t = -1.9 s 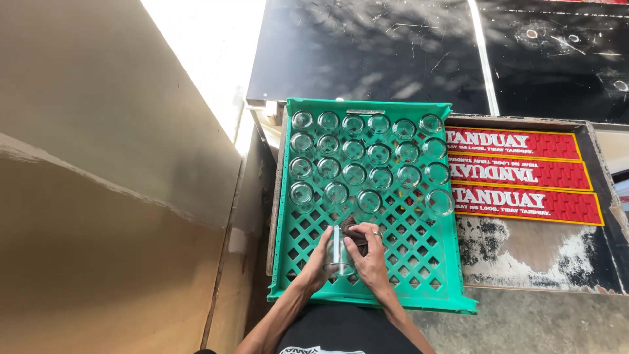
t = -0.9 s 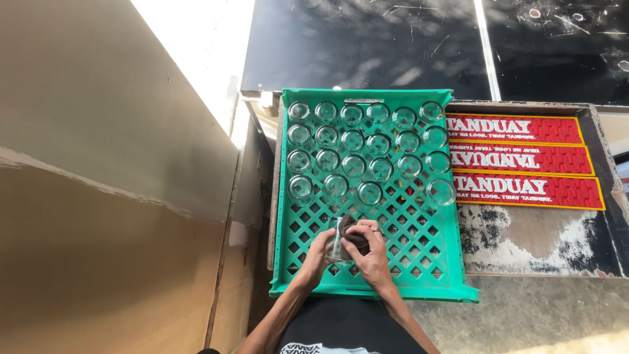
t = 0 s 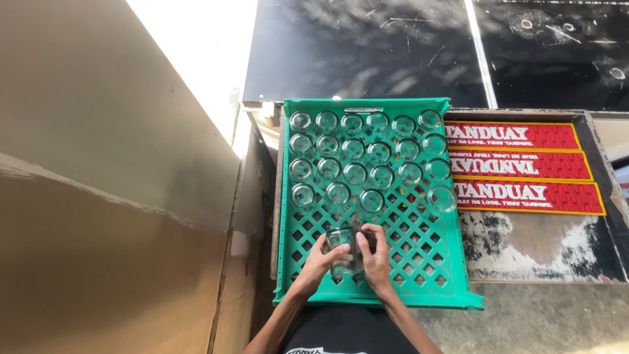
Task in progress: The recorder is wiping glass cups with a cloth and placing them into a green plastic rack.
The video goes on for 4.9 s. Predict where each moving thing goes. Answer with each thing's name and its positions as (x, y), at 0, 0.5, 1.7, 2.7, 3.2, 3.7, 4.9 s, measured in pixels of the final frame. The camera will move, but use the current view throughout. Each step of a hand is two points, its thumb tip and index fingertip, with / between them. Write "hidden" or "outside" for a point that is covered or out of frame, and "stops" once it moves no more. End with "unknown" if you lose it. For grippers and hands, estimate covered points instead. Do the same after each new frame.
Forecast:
dark brown cloth: (364, 243) (358, 248) (358, 246) (356, 261) (414, 267) (454, 267) (490, 265)
clear glass cup: (342, 251) (336, 250) (339, 250) (338, 256) (401, 243) (440, 203) (437, 201)
left hand: (346, 246)/(344, 238) (341, 244)/(342, 241) (331, 242)/(341, 244) (342, 252)/(345, 254) (409, 255)/(385, 228) (449, 214)/(420, 191) (476, 207)/(454, 179)
right hand: (358, 235)/(361, 230) (352, 244)/(356, 237) (354, 240)/(358, 236) (355, 243)/(356, 241) (417, 243)/(414, 242) (449, 246)/(444, 245) (509, 244)/(501, 241)

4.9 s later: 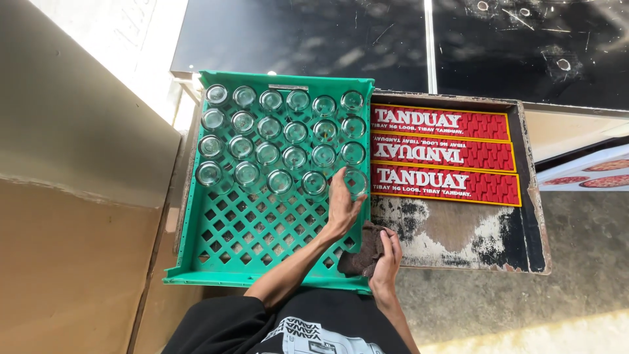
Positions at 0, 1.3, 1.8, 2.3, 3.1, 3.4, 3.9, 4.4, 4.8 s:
dark brown cloth: (365, 253) (345, 225) (357, 230) (343, 229) (337, 232) (328, 235) (339, 234) (327, 242) (331, 237)
wide clear glass cup: (355, 184) (330, 239) (333, 234) (321, 237) (321, 238) (317, 244) stops
left hand: (363, 195)/(342, 166) (319, 216)/(331, 223) (318, 214)/(340, 221) (318, 232)/(320, 228) (316, 231)/(323, 231) stops
right hand: (384, 234)/(380, 231) (342, 227)/(347, 220) (352, 229)/(356, 223) (335, 231)/(340, 225) (331, 239)/(336, 232) (328, 240)/(331, 233) (331, 237)/(336, 231) (324, 245)/(328, 239) (325, 241)/(330, 235)

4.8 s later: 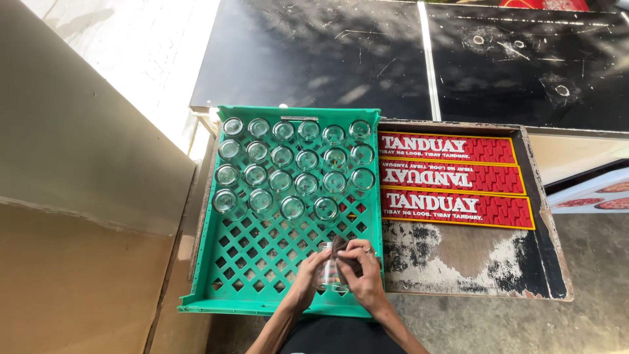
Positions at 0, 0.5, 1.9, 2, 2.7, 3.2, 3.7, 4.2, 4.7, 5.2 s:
dark brown cloth: (345, 256) (347, 251) (346, 254) (345, 252) (369, 273) (368, 274) (368, 274) (369, 272) (360, 248) (346, 244)
wide clear glass cup: (331, 266) (330, 266) (327, 260) (328, 257) (362, 220) (359, 202) stops
clear glass cup: (363, 180) (363, 180) (363, 180) (363, 180) (363, 180) (363, 180) (364, 173) (367, 174) (341, 250) (338, 260)
left hand: (326, 249)/(334, 253) (323, 249)/(336, 253) (324, 255)/(332, 256) (324, 252)/(328, 255) (368, 236)/(360, 201) (365, 215)/(347, 186) (374, 186)/(354, 157) (377, 188)/(359, 154) (337, 237)/(331, 229) (329, 233)/(338, 238)
right hand: (340, 260)/(344, 254) (341, 255)/(344, 250) (341, 252)/(345, 248) (340, 253)/(344, 248) (388, 251)/(383, 249) (384, 250)/(379, 249) (382, 249)/(378, 249) (381, 246)/(376, 246) (353, 242)/(354, 237) (340, 245)/(343, 237)

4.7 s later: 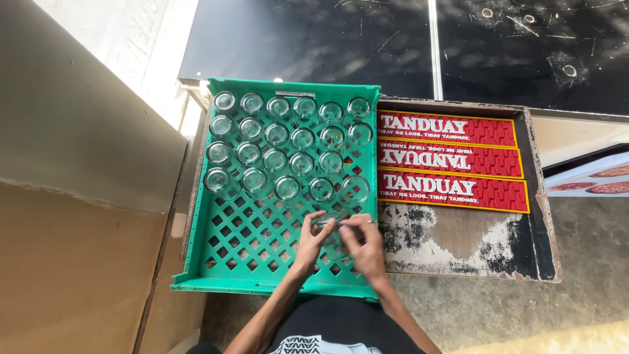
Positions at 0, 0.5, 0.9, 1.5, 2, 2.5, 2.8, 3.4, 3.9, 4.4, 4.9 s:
dark brown cloth: (354, 234) (340, 229) (342, 231) (335, 239) (350, 226) (339, 235) (340, 233) (349, 225) (342, 230) (336, 239) (341, 228)
clear glass cup: (334, 234) (331, 245) (326, 244) (324, 244) (331, 247) (325, 244) (325, 244) (330, 244) (324, 242) stops
left hand: (331, 222)/(325, 212) (322, 217)/(332, 222) (311, 219)/(332, 228) (318, 223)/(327, 228) (327, 229)/(340, 237) (323, 229)/(327, 233) (314, 227)/(327, 231) (324, 230)/(328, 239) (326, 231)/(329, 233) (322, 231)/(325, 232) (310, 223)/(328, 232)
right hand: (347, 227)/(348, 222) (334, 230)/(337, 222) (332, 231)/(336, 225) (328, 242)/(332, 235) (339, 227)/(344, 222) (332, 236)/(337, 229) (331, 233)/(336, 227) (337, 224)/(342, 220) (334, 228)/(339, 223) (328, 236)/(333, 231) (332, 227)/(335, 224)

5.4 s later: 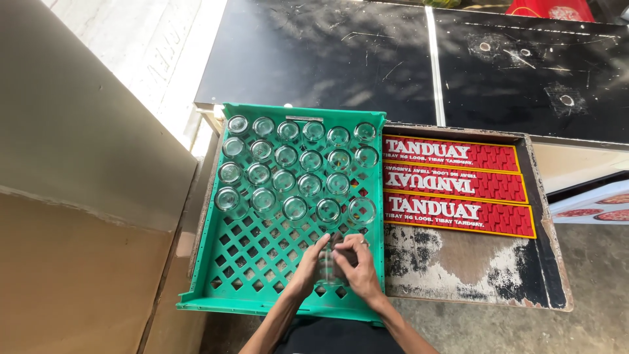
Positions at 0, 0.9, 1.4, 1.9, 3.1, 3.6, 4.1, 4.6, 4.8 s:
clear glass cup: (331, 265) (333, 269) (327, 268) (329, 273) stops
left hand: (325, 238)/(338, 245) (334, 249)/(339, 255) (321, 241)/(332, 251) (326, 248)/(335, 257) (318, 246)/(330, 259) (322, 247)/(334, 257) (321, 250)/(334, 260) (319, 247)/(333, 259) (325, 253)/(334, 261)

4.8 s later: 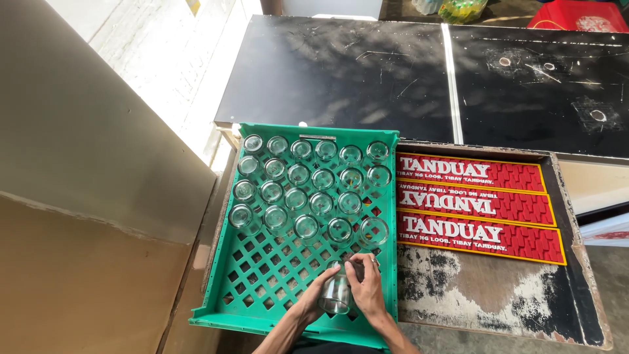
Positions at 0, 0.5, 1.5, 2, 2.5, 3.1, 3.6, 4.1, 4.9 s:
dark brown cloth: (355, 267) (349, 276) (360, 268) (349, 275) stops
clear glass cup: (336, 291) (337, 288) (348, 240) (382, 196) (378, 196) (374, 204) stops
clear glass cup: (349, 204) (349, 204) (349, 204) (349, 204) (349, 204) (349, 204) (343, 206) (337, 208) (302, 251)
left hand: (336, 266)/(345, 275) (332, 262)/(346, 275) (358, 249)/(347, 222) (395, 211)/(378, 177) (389, 209)/(371, 178) (382, 216)/(367, 191) (354, 213)/(355, 192) (349, 220)/(356, 194) (295, 231)/(301, 223)

